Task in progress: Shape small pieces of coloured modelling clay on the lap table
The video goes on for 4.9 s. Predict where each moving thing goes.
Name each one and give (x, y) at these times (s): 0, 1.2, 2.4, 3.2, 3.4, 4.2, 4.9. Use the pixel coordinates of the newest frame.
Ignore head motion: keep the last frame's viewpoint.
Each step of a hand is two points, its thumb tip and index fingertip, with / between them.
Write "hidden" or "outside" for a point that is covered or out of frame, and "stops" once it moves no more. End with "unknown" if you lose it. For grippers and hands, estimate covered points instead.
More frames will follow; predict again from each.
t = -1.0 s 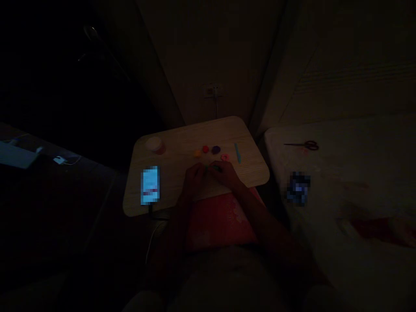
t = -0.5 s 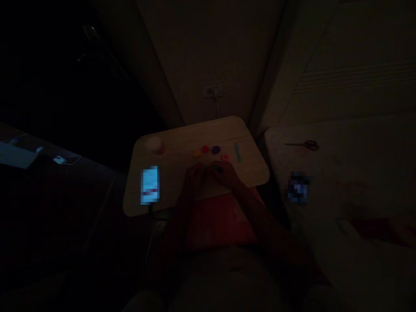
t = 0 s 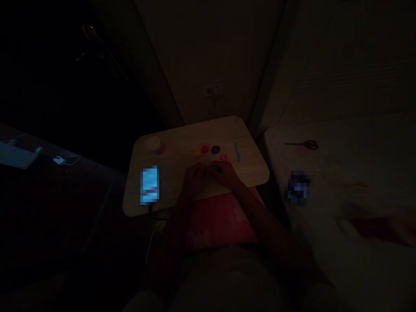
left hand: (205, 165)/(202, 175) (205, 165)/(202, 175) (206, 170)/(206, 169) stops

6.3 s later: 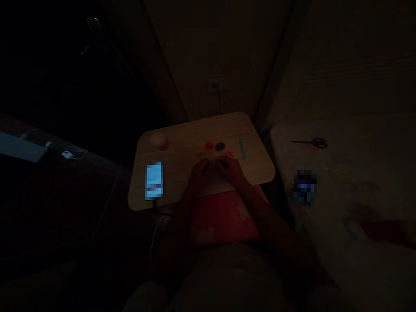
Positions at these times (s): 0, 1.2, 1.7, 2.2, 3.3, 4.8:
left hand: (215, 165)/(212, 170) (212, 166)/(209, 170) (214, 166)/(209, 171) (215, 166)/(211, 170) (211, 165)/(210, 170) (211, 165)/(212, 161)

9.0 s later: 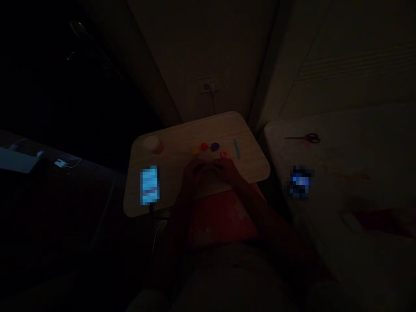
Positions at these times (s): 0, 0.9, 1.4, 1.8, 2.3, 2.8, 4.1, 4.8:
left hand: (209, 166)/(207, 165) (208, 166)/(208, 170) (209, 168)/(205, 178) (202, 162)/(201, 163) (207, 166)/(207, 164) (206, 167)/(206, 164) (208, 168)/(207, 164) (203, 165)/(201, 168)

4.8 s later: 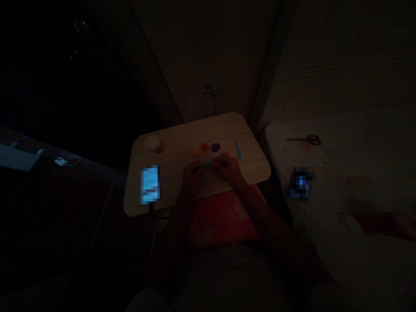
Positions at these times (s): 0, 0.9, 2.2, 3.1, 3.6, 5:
right hand: (212, 164)/(215, 166) (209, 169)/(207, 159) (210, 167)/(212, 167) (206, 169)/(210, 169) (212, 163)/(212, 167) (210, 171)/(212, 171)

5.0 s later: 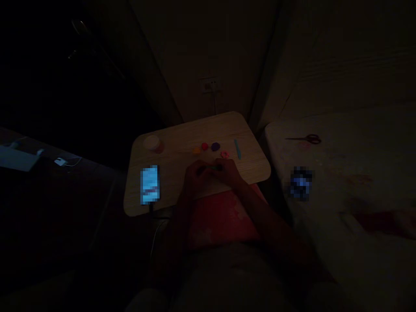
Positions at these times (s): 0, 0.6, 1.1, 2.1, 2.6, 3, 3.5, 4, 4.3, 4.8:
left hand: (211, 169)/(210, 169) (204, 165)/(203, 169) (210, 168)/(208, 164) (204, 165)/(202, 162) (211, 168)/(209, 170) (210, 168)/(207, 168) (208, 167)/(204, 165) (207, 166)/(207, 165) (208, 168)/(206, 165) (207, 167)/(202, 167)
right hand: (210, 171)/(212, 171) (208, 168)/(212, 171) (210, 166)/(211, 158) (209, 169)/(211, 169) (208, 167)/(208, 162) (211, 165)/(210, 162) (211, 166)/(212, 167) (210, 169)/(212, 167) (208, 170)/(210, 164) (208, 169)/(207, 166)

